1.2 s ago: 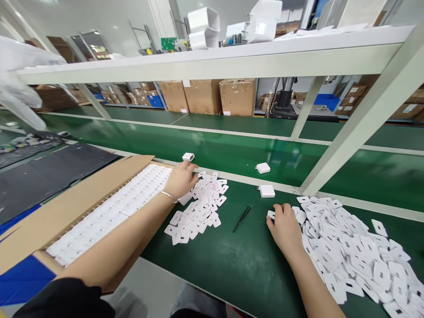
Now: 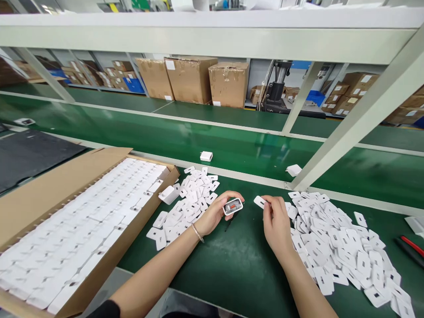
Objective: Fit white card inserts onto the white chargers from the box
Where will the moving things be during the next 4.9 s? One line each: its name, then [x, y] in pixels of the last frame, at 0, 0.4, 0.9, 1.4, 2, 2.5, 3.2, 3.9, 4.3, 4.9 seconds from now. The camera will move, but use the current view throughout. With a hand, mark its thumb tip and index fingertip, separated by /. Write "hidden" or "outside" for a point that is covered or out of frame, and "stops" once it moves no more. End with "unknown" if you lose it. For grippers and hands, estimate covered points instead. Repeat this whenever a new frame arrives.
white charger: [233, 207] [231, 211] [223, 209] [235, 205] [237, 210] [232, 199] [239, 210] [238, 213] stops
white slotted card insert: [260, 202] [255, 204] [257, 208] [246, 209] [238, 211] [233, 200] [238, 214] [238, 217] stops
white charger: [206, 156] [206, 156] [206, 156] [206, 156] [265, 166] [257, 185] [258, 192] stops
left hand: [229, 196]/[242, 201] [227, 199]/[241, 204] [218, 194]/[237, 207] [236, 203]/[242, 201] [238, 206]/[244, 207] [230, 193]/[236, 197] [237, 209]/[246, 203] [237, 212]/[245, 208] [237, 213]/[246, 210] [234, 214]/[247, 213]
right hand: [267, 203]/[260, 199] [264, 204]/[255, 199] [261, 207]/[256, 202] [250, 205]/[248, 205] [264, 179]/[267, 165] [255, 188]/[259, 181] [245, 210]/[243, 206] [242, 212]/[241, 208] [238, 216]/[240, 206] [246, 215]/[240, 208]

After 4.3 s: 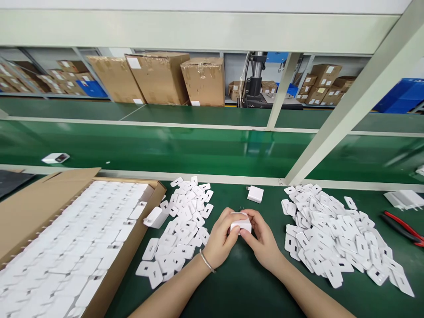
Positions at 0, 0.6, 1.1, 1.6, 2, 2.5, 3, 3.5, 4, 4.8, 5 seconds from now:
white charger: [240, 225] [240, 227] [242, 223] [243, 225] [240, 220] [224, 206] [146, 184] hidden hidden hidden hidden
white slotted card insert: [240, 229] [242, 232] [243, 226] [243, 230] [240, 231] [230, 212] hidden hidden hidden hidden hidden
white charger: [255, 193] [255, 193] [255, 193] [255, 193] [255, 193] [255, 193] [255, 193] [255, 193] [257, 193] [241, 210] [243, 215]
white slotted card insert: hidden hidden hidden hidden hidden hidden hidden hidden [275, 206] [270, 205] [261, 214]
left hand: [239, 225]/[247, 218] [237, 227]/[249, 222] [240, 224]/[248, 210] [237, 226]/[252, 217] [234, 216]/[243, 200] [226, 208]/[218, 200] [147, 188]/[142, 181] [155, 181]/[147, 182] [264, 204]/[258, 187] [234, 205]/[245, 202] [235, 211]/[246, 207]
right hand: [241, 227]/[240, 214] [249, 225]/[241, 217] [249, 218]/[241, 214] [248, 225]/[242, 215] [246, 222]/[243, 211] [246, 221]/[255, 199] [266, 210]/[276, 197] [276, 209]/[271, 197] [275, 207]/[274, 198] [269, 206]/[269, 194] [259, 217]/[257, 207]

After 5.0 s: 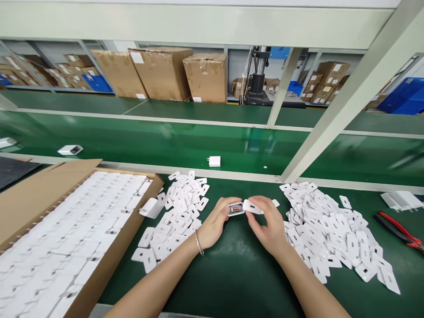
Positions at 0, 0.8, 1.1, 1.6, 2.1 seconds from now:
white charger: [236, 208] [239, 214] stops
white slotted card insert: [252, 208] [239, 217] stops
left hand: [228, 204]/[239, 201] [237, 216]/[246, 206] [235, 213]/[248, 208] [240, 220]/[248, 209] [232, 211]/[245, 210]
right hand: [250, 211]/[248, 200] [245, 210]/[237, 207] [244, 210]/[237, 207] [245, 209]/[238, 208] [239, 214]/[236, 209]

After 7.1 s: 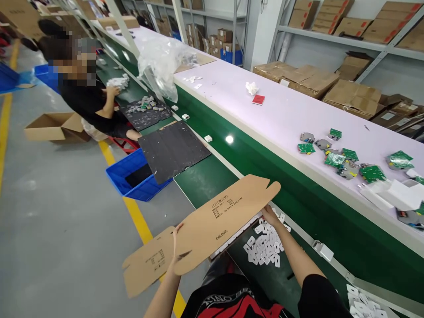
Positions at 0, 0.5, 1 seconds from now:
cardboard box of chargers: [225, 225] [212, 205] [213, 199]
right hand: [256, 207]/[258, 204] [247, 200]/[248, 196] [246, 167]/[248, 167]

